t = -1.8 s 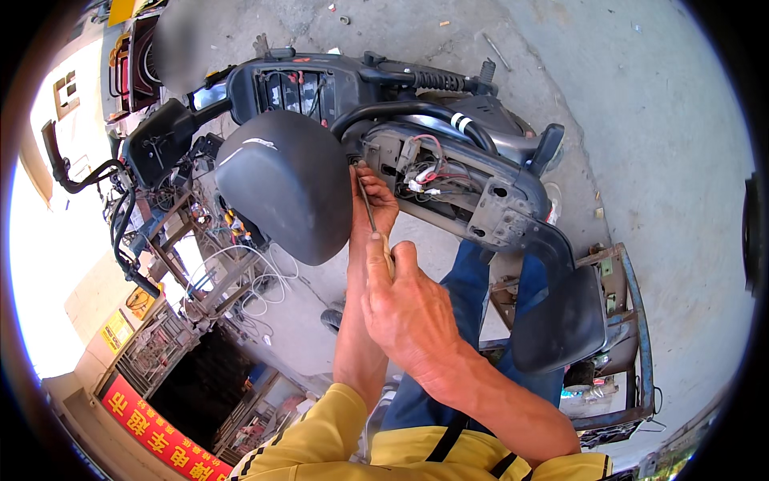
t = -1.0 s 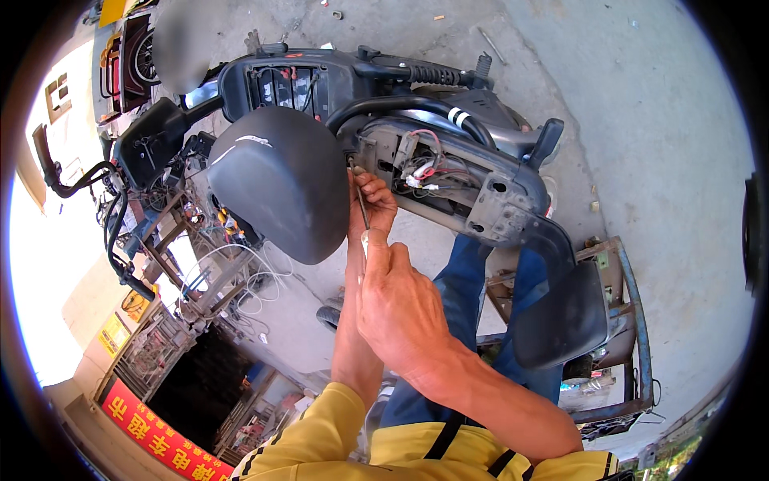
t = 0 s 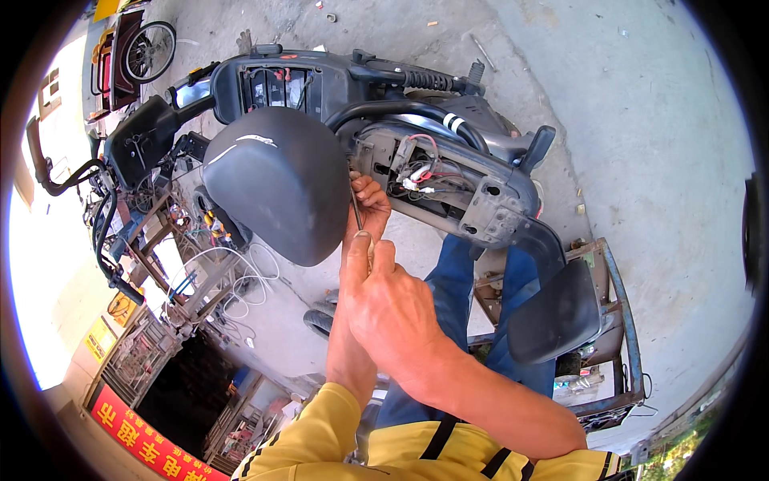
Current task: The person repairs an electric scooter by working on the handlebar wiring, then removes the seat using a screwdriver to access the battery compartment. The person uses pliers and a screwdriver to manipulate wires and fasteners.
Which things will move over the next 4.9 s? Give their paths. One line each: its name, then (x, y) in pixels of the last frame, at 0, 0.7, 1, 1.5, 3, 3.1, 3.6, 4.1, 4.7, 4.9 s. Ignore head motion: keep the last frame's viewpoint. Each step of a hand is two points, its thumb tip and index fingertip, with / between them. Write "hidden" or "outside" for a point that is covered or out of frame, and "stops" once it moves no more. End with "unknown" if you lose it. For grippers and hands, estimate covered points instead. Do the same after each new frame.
wooden-handled screwdriver: (361, 230) (360, 232) (465, 237) (447, 153) (477, 127) (477, 126) (465, 130) (446, 137) (424, 177) (421, 195)
left hand: (339, 176)/(352, 175) (350, 172)/(356, 174) (414, 177)/(398, 161) (424, 186)/(412, 171) (415, 171)/(411, 154) (416, 172)/(411, 154) (425, 177)/(415, 154) (421, 187)/(408, 159) (426, 205)/(405, 177) (425, 204)/(404, 179)
right hand: (353, 274)/(365, 233) (357, 252)/(350, 247) (444, 281)/(449, 271) (435, 182)/(431, 158) (450, 155)/(452, 148) (450, 154)/(451, 148) (440, 154)/(444, 154) (427, 163)/(433, 161) (415, 205)/(422, 186) (422, 211)/(422, 194)

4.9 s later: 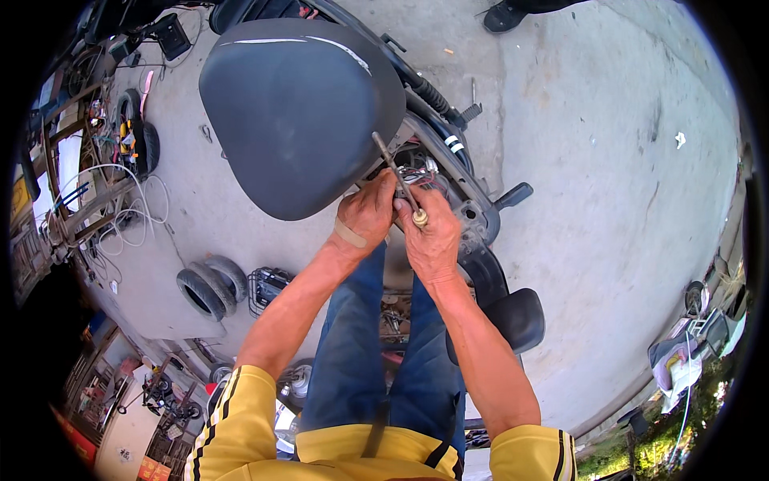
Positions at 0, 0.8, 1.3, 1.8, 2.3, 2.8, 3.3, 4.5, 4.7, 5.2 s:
wooden-handled screwdriver: (407, 192) (464, 182) (463, 175) (489, 190) (469, 198) (474, 198) (474, 196) (476, 196) (474, 196) (468, 193)
white wire connector with red wires: hidden (410, 188) (406, 179) (445, 189) (438, 196) (440, 195) stops
left hand: (391, 201)/(392, 171) (399, 186)/(392, 178) (402, 174)/(390, 160) (437, 200)/(444, 180) (433, 208)/(433, 193) (427, 208)/(429, 193) (427, 210)/(428, 192) (430, 203)/(422, 194) (432, 201)/(424, 191) (430, 203)/(434, 189)
right hand: (400, 207)/(408, 192) (431, 193)/(431, 185) (432, 178)/(433, 178) (470, 171)/(462, 184) (447, 196)/(444, 202) (457, 187)/(448, 200) (458, 186)/(446, 199) (459, 184)/(449, 192) (453, 189)/(445, 193) (444, 192)/(438, 198)

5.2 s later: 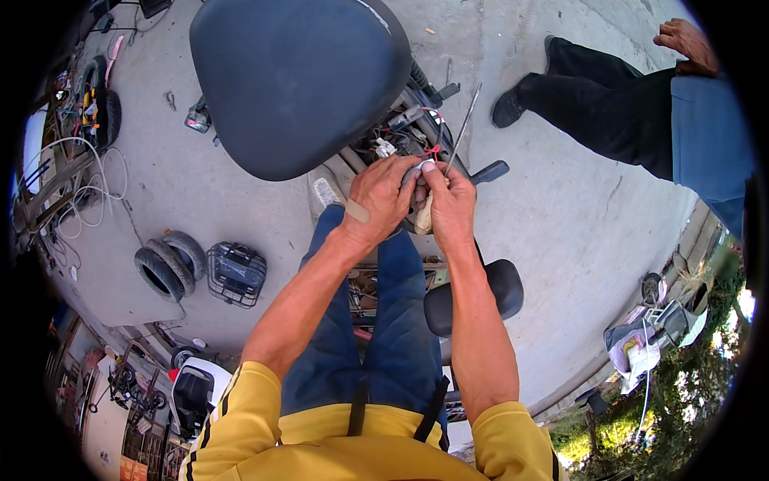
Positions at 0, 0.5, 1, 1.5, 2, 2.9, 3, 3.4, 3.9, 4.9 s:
wooden-handled screwdriver: (449, 166) (445, 164) (446, 163) (453, 169) (453, 168) (451, 168) (450, 169) (453, 166) (449, 174) (439, 154)
left hand: (412, 173)/(417, 160) (413, 177)/(418, 164) (414, 173)/(419, 163) (407, 165)/(411, 161) (406, 174)/(411, 159) (409, 176)/(408, 163) (408, 175)/(409, 161) (409, 176)/(413, 160) (403, 175)/(410, 173) (404, 157)/(412, 156)

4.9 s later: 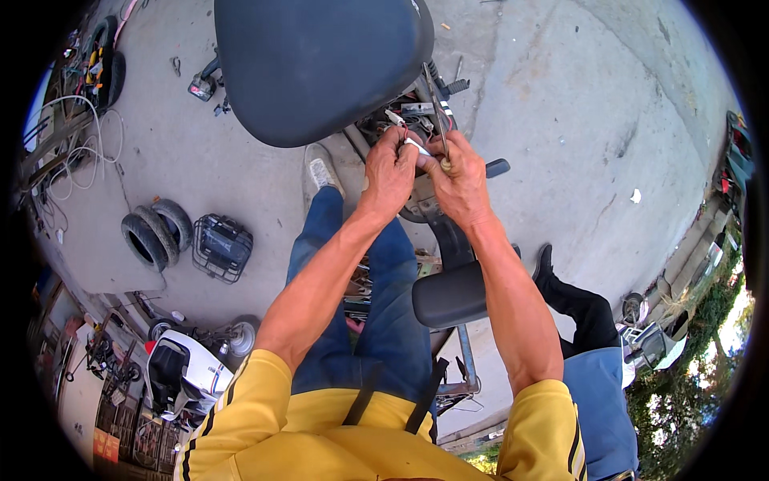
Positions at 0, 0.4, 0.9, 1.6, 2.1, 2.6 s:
left hand: (409, 143)/(416, 143) (412, 144)/(423, 146) (405, 145)/(416, 146) (408, 142)/(409, 129) (401, 142)/(401, 132) (405, 148)/(403, 140)
right hand: (422, 159)/(430, 150) (425, 148)/(428, 154) (417, 150)/(427, 153) (430, 138)/(429, 150) (425, 145)/(425, 144) (424, 148)/(426, 146)

